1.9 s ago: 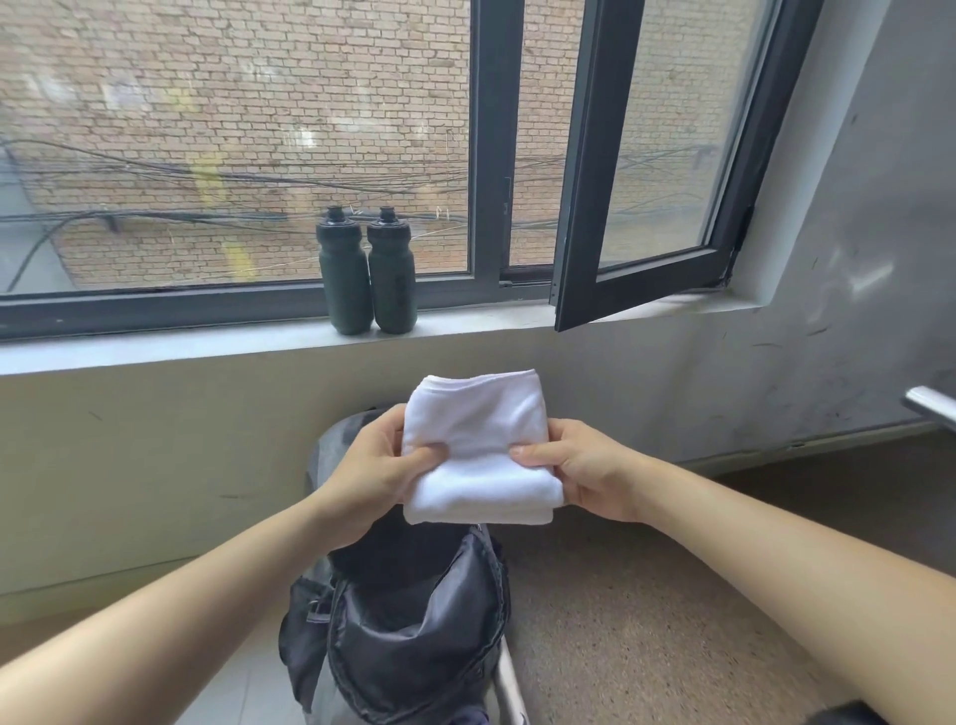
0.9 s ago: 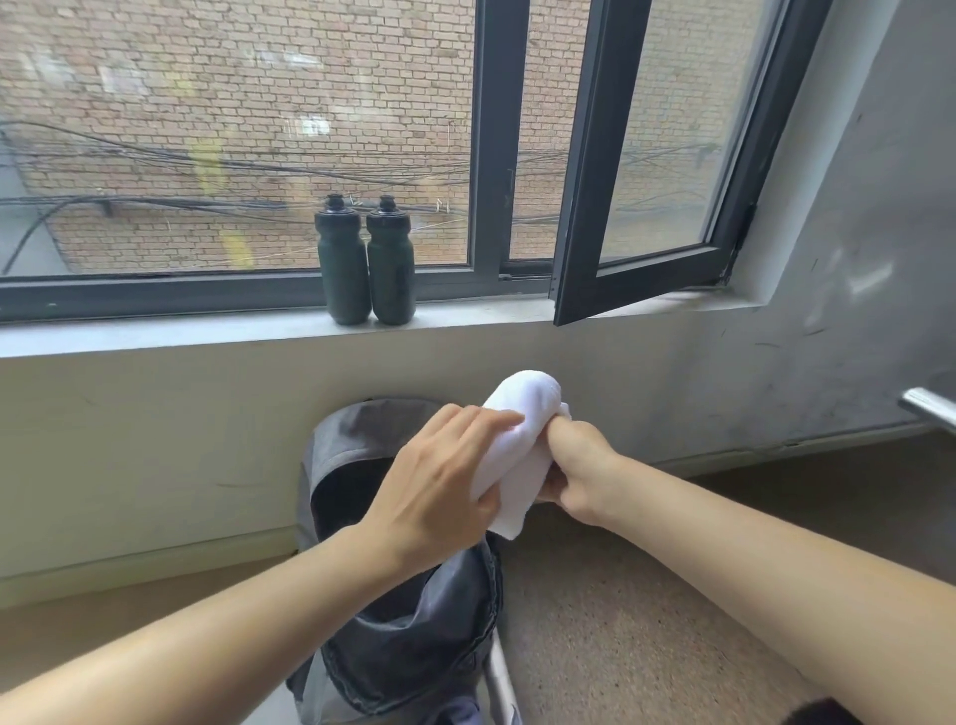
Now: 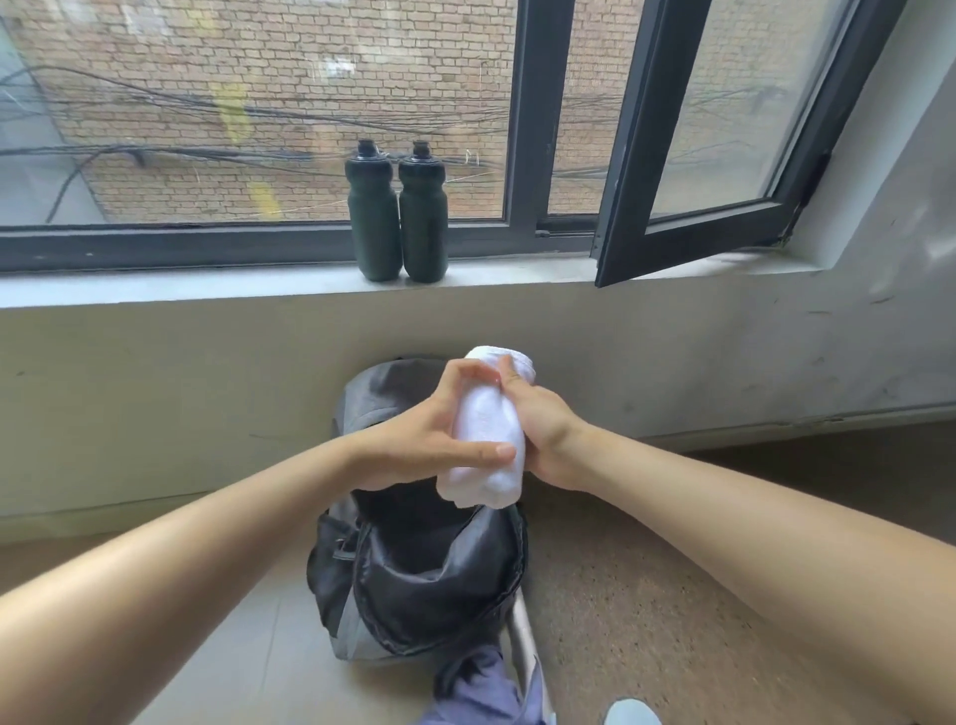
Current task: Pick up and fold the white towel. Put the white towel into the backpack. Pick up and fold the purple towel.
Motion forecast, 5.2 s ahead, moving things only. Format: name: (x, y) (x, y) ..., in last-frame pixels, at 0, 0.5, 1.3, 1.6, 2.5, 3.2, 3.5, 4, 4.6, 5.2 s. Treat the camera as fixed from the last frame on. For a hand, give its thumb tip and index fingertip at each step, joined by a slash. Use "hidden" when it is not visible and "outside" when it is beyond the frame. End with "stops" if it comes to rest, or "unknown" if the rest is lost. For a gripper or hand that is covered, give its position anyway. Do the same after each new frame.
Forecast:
white towel: (487, 428) (443, 470) (451, 499) (437, 523) stops
purple towel: (478, 688) (478, 688) (478, 688) (478, 688) (479, 718) (505, 671) (506, 604) (454, 550) (484, 503) (483, 518)
left hand: (508, 452)/(499, 384) (412, 515)/(455, 481) (440, 535)/(466, 521) (429, 511)/(459, 506) outside (452, 669)/(438, 656) (457, 612)/(454, 594) (403, 529)/(378, 527) (338, 474)/(308, 487) (470, 420)/(467, 420)
right hand: (498, 355)/(471, 392) (472, 527)/(481, 497) (487, 542)/(491, 501) (481, 543)/(492, 495) outside/(510, 710) (506, 598)/(524, 613) (519, 463)/(530, 492) (594, 352)/(619, 384) (620, 395)/(643, 418) (517, 408)/(498, 404)

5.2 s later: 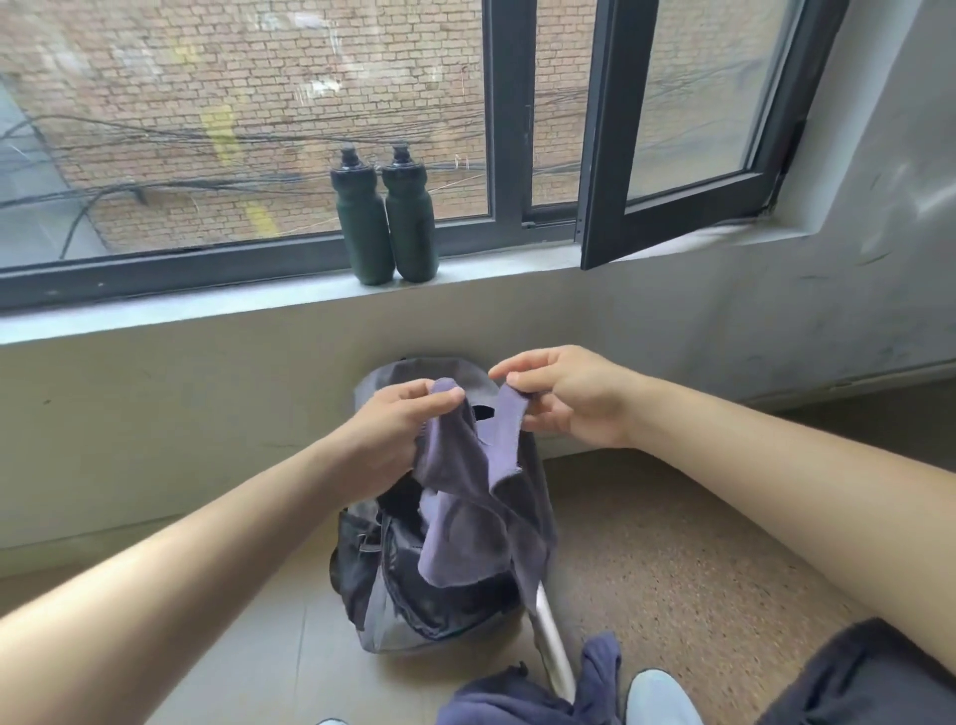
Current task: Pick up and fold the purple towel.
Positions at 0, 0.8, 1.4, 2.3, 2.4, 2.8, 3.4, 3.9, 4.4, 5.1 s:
purple towel: (481, 486) (522, 465) (502, 481) (472, 514) (472, 530) (544, 484) (552, 464) (550, 431) (485, 414) (476, 463)
left hand: (464, 399)/(463, 401) (480, 411)/(489, 370) (477, 389)/(475, 364) (470, 392)/(473, 375) (469, 393)/(470, 376) (461, 423)/(471, 405) (498, 473)/(485, 486) (438, 442)/(442, 449) (365, 346)/(370, 356) (436, 361)/(435, 380)
right hand: (508, 385)/(490, 382) (490, 373)/(509, 374) (491, 351)/(500, 361) (479, 418)/(466, 411) (479, 409)/(481, 419) (500, 350)/(507, 377) (544, 305)/(530, 309) (628, 296)/(614, 310) (608, 326)/(601, 337) (531, 351)/(533, 358)

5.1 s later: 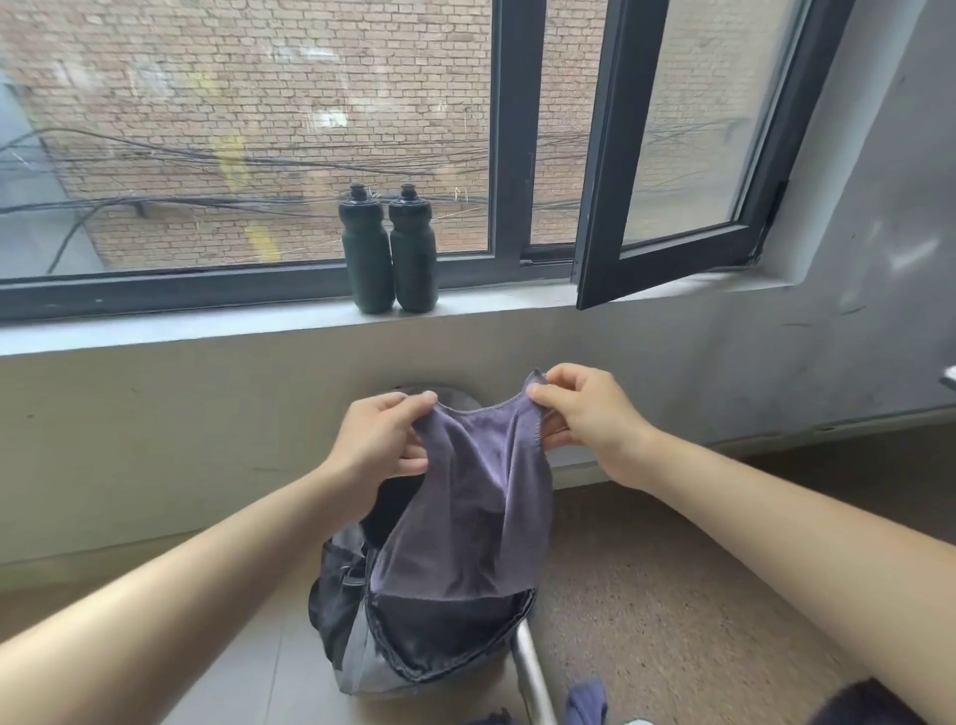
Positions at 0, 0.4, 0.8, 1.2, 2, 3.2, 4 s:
purple towel: (471, 501) (487, 523) (471, 533) (484, 516) (514, 480) (536, 457) (545, 462)
left hand: (435, 396)/(434, 415) (470, 416)/(469, 431) (478, 445)/(470, 431) (472, 459)/(482, 433) (473, 482)/(486, 488) (475, 527)/(478, 523) (553, 464)/(514, 419)
right hand: (529, 390)/(531, 398) (508, 432)/(487, 442) (499, 431)/(490, 403) (503, 431)/(499, 430) (538, 387)/(541, 387) (606, 361)/(602, 362) (540, 374)/(540, 370)

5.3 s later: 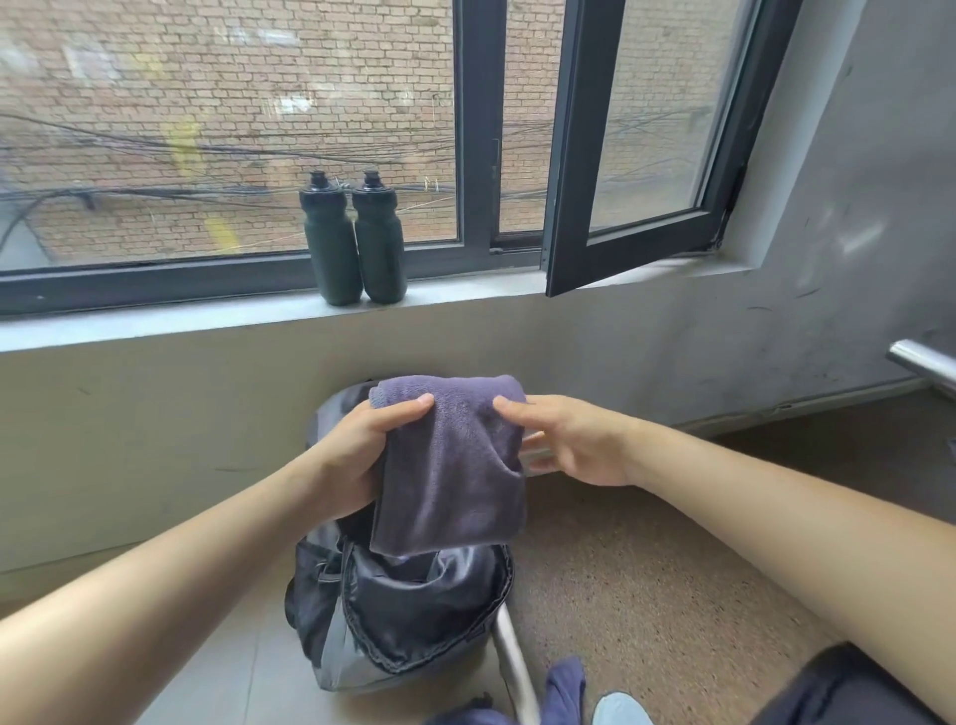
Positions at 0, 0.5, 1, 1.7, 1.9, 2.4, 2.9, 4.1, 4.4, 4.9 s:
purple towel: (450, 463) (466, 435) (453, 414) (455, 402) (455, 390) (458, 382) (451, 418) (451, 475) (436, 454) (416, 469)
left hand: (437, 404)/(457, 404) (427, 376)/(413, 410) (412, 375)/(414, 366) (431, 420)/(397, 364) (421, 406)/(387, 346) (413, 417)/(423, 372) (406, 382)/(407, 406) (454, 495)/(456, 482) (432, 468)/(429, 455) (405, 490)/(393, 465)
right hand: (490, 405)/(476, 424) (501, 369)/(512, 385) (507, 354)/(510, 362) (499, 417)/(507, 351) (501, 409)/(485, 376) (518, 382)/(502, 356) (528, 382)/(495, 387) (497, 463)/(492, 437) (476, 451)/(467, 405) (442, 472)/(443, 449)

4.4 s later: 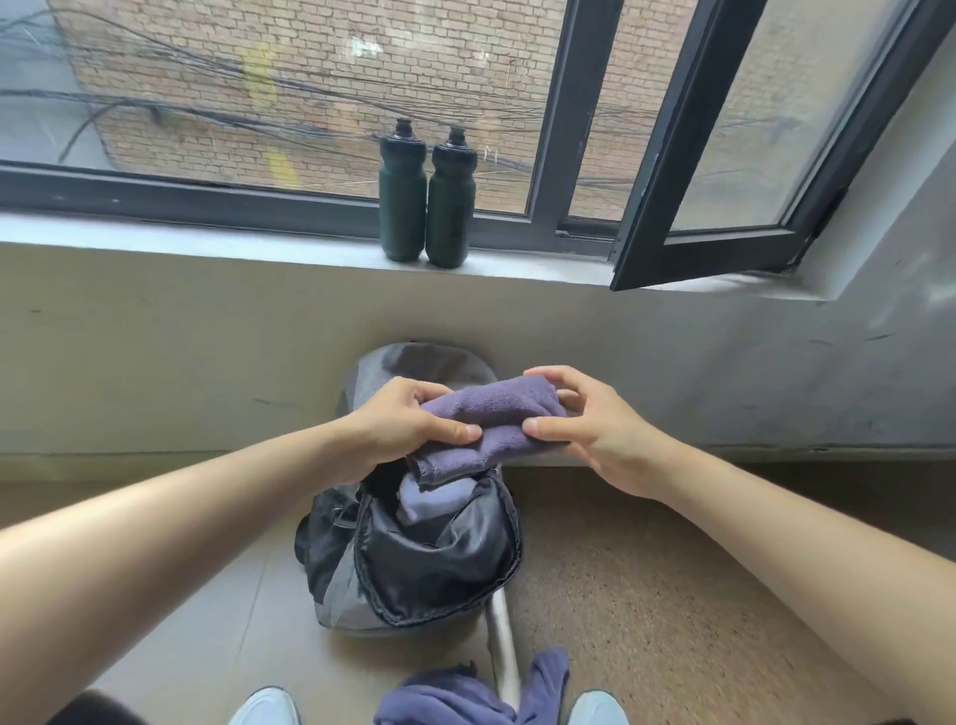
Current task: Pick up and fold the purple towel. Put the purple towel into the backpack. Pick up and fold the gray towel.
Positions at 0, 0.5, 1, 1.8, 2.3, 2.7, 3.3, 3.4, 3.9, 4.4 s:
purple towel: (484, 426) (448, 430) (430, 475) (437, 519) stops
gray towel: hidden hidden hidden outside outside outside outside outside (465, 580) (483, 470)
second white towel: hidden hidden hidden (432, 723) outside outside outside outside (521, 716) (521, 716)
left hand: (478, 439)/(475, 425) (437, 454)/(427, 428) (419, 502)/(414, 485) (431, 526)/(427, 520) outside (437, 692)/(428, 695) (483, 670)/(471, 675) (495, 635)/(487, 646) (478, 411)/(491, 432) (432, 343)/(438, 362)
right hand: (524, 431)/(521, 383) (474, 444)/(478, 422) (451, 505)/(465, 489) (475, 537)/(483, 527) outside outside (494, 668)/(492, 652) (491, 684)/(487, 657) (503, 530)/(522, 607) (554, 367)/(539, 382)

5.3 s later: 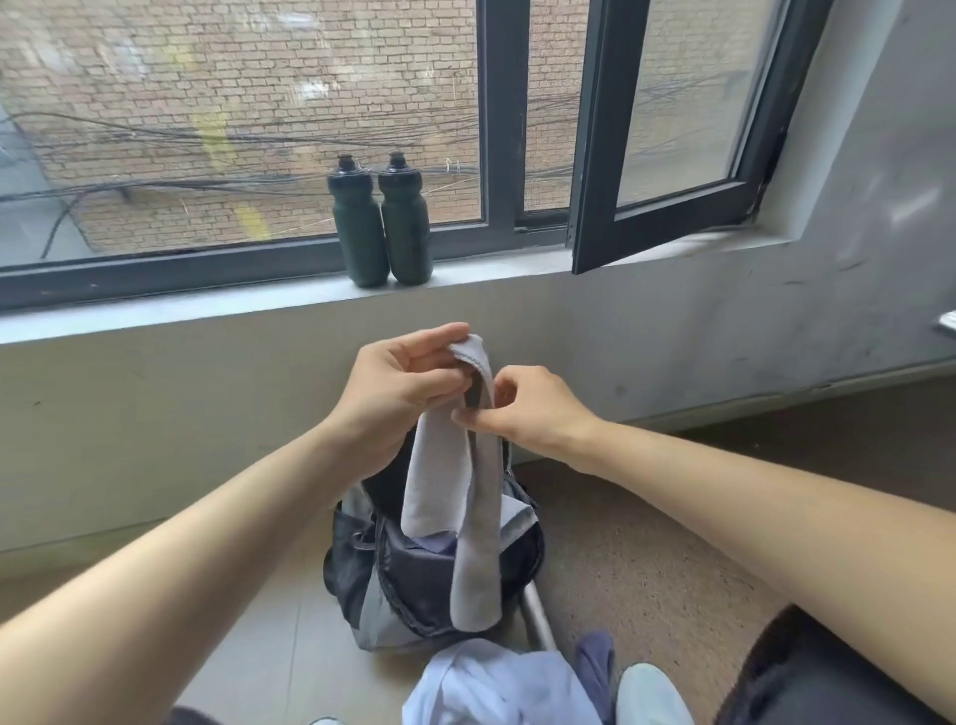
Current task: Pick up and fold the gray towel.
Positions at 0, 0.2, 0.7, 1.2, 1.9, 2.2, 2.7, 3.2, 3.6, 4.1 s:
gray towel: (460, 475) (473, 465) (474, 456) (485, 438) (481, 476) (486, 470) (479, 482) (493, 481) stops
left hand: (456, 388)/(468, 340) (438, 352)/(435, 332) (360, 362)/(359, 363) (347, 434)/(350, 444) (448, 373)/(437, 404) (476, 363)/(489, 377) (472, 396)/(504, 357) (478, 378)/(486, 348) (475, 364)/(485, 342) (475, 375)/(471, 337)
right hand: (457, 415)/(490, 414) (484, 412)/(506, 422) (540, 377)/(559, 395) (599, 306)/(598, 342) (529, 361)/(512, 354) (510, 392)/(476, 362) (472, 384)/(473, 365) (485, 366)/(494, 364) (479, 355)/(491, 355) (466, 372)/(485, 369)

